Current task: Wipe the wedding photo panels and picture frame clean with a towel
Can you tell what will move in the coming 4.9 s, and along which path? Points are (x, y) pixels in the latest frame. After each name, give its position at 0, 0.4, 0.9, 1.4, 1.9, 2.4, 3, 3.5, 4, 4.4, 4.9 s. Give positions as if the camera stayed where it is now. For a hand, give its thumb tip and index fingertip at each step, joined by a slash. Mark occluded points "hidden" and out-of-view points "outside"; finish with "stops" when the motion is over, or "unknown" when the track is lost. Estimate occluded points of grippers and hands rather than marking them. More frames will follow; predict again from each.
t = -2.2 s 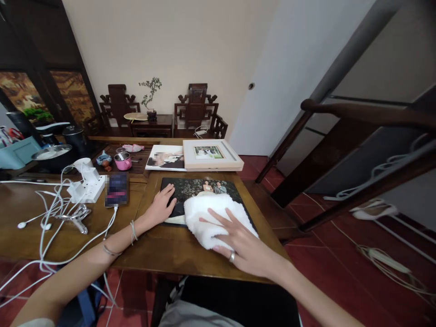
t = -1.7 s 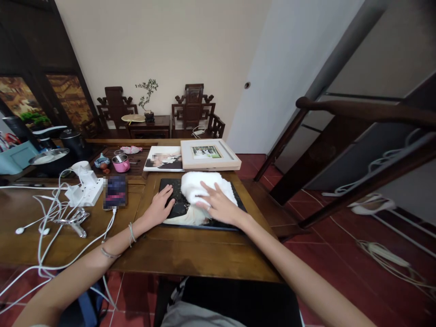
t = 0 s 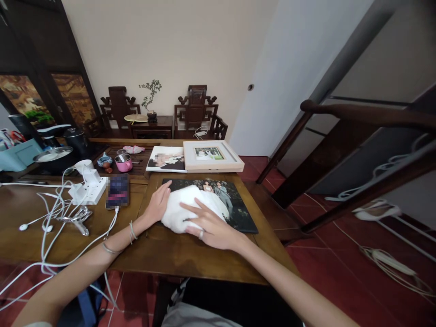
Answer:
white towel: (192, 208) (210, 187) (210, 181) (225, 214) (222, 178) (232, 227) (226, 184) (226, 198) (219, 212) (210, 185) (213, 219)
left hand: (170, 189)/(174, 182) (176, 198)/(176, 190) (176, 198)/(177, 189) (176, 197)/(177, 189) (179, 200)/(177, 187) (178, 199)/(176, 188) (179, 199)/(177, 188) (179, 199)/(177, 189) (179, 200)/(177, 189) (178, 200)/(177, 188) (176, 198)/(177, 188)
right hand: (186, 227)/(182, 228) (201, 190)/(196, 188) (203, 181)/(200, 181) (228, 237)/(223, 240) (220, 183)/(217, 180) (239, 255)/(236, 259) (222, 193)/(217, 189) (225, 210)/(218, 204) (218, 235)/(213, 234) (203, 192)/(197, 190) (211, 245)/(206, 244)

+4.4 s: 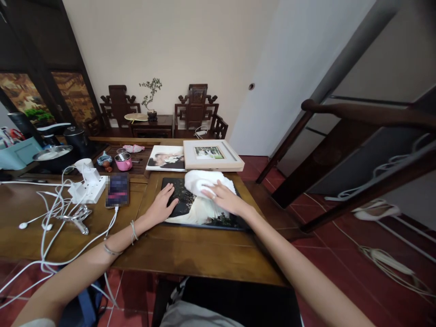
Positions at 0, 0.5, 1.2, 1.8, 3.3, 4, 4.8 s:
white towel: (209, 184) (212, 219) (201, 193) (206, 181) (232, 192) (226, 182) (220, 181)
right hand: (202, 191)/(196, 189) (210, 244)/(205, 243) (189, 212)/(185, 207) (190, 189)/(188, 186) (225, 208)/(221, 206) (220, 193)/(215, 189) (210, 192)/(207, 187)

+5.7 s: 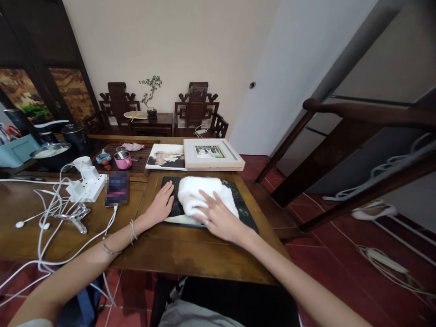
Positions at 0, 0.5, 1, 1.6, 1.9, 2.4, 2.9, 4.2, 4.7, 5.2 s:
white towel: (206, 196) (208, 182) (200, 211) (185, 179) (226, 177) (234, 221) (225, 181) (210, 203) (211, 198) (203, 182)
right hand: (194, 217)/(190, 213) (194, 193)/(193, 189) (206, 231)/(199, 231) (179, 177)/(175, 181) (223, 180)/(219, 177) (239, 248)/(233, 248) (221, 189)/(215, 185) (208, 221)/(202, 221) (203, 212)/(197, 207) (195, 190)/(190, 188)

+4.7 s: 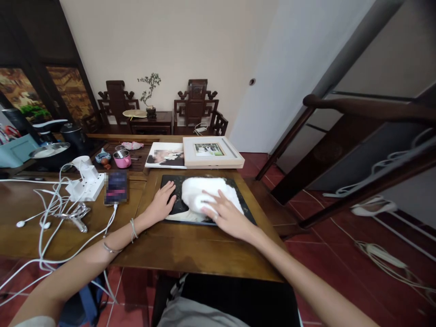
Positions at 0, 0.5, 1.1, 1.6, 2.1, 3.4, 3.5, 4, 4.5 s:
white towel: (210, 195) (203, 179) (205, 217) (193, 195) (211, 188) (224, 197) (222, 183) (232, 208) (215, 180)
right hand: (202, 209)/(196, 205) (194, 188)/(189, 187) (206, 246)/(200, 245) (179, 213)/(176, 212) (208, 196)/(203, 196) (229, 209)/(222, 205) (224, 190)/(219, 188) (236, 230)/(228, 227) (211, 187)/(207, 186)

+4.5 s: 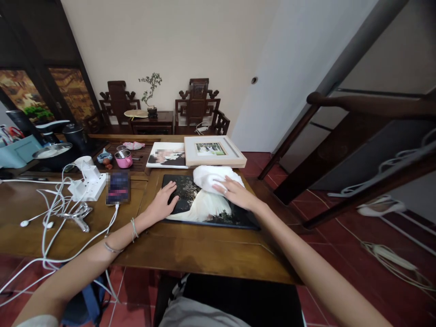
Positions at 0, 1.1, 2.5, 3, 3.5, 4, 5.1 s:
white towel: (217, 180) (206, 189) (217, 182) (197, 210) (184, 178) (229, 180) (228, 211)
left hand: (179, 196)/(179, 186) (174, 194)/(176, 185) (173, 195)/(177, 185) (173, 188)/(175, 180) (176, 194)/(179, 186) stops
right hand: (213, 187)/(209, 186) (196, 204)/(192, 200) (204, 188)/(201, 188) (198, 228)/(191, 227) (178, 170)/(179, 178) (229, 173)/(225, 181) (230, 224)/(223, 220)

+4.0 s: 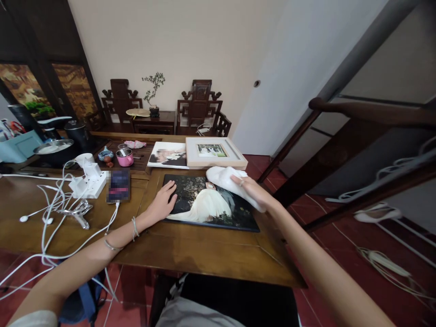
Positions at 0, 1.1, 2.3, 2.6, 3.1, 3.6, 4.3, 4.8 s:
white towel: (230, 182) (229, 212) (206, 183) (202, 185) (209, 193) (197, 204) (211, 181) (215, 203)
left hand: (177, 195)/(179, 186) (177, 195)/(179, 186) (177, 195)/(178, 186) (176, 195)/(179, 186) (177, 195)/(178, 186) (172, 187)/(175, 179) (176, 195)/(178, 185) (158, 176)/(160, 174)
right hand: (231, 174)/(226, 183) (231, 225)/(223, 221) (197, 188)/(192, 189) (193, 193)/(188, 194) (202, 199)/(195, 199) (199, 219)/(192, 219) (207, 181)/(203, 183) (195, 228)/(194, 216)

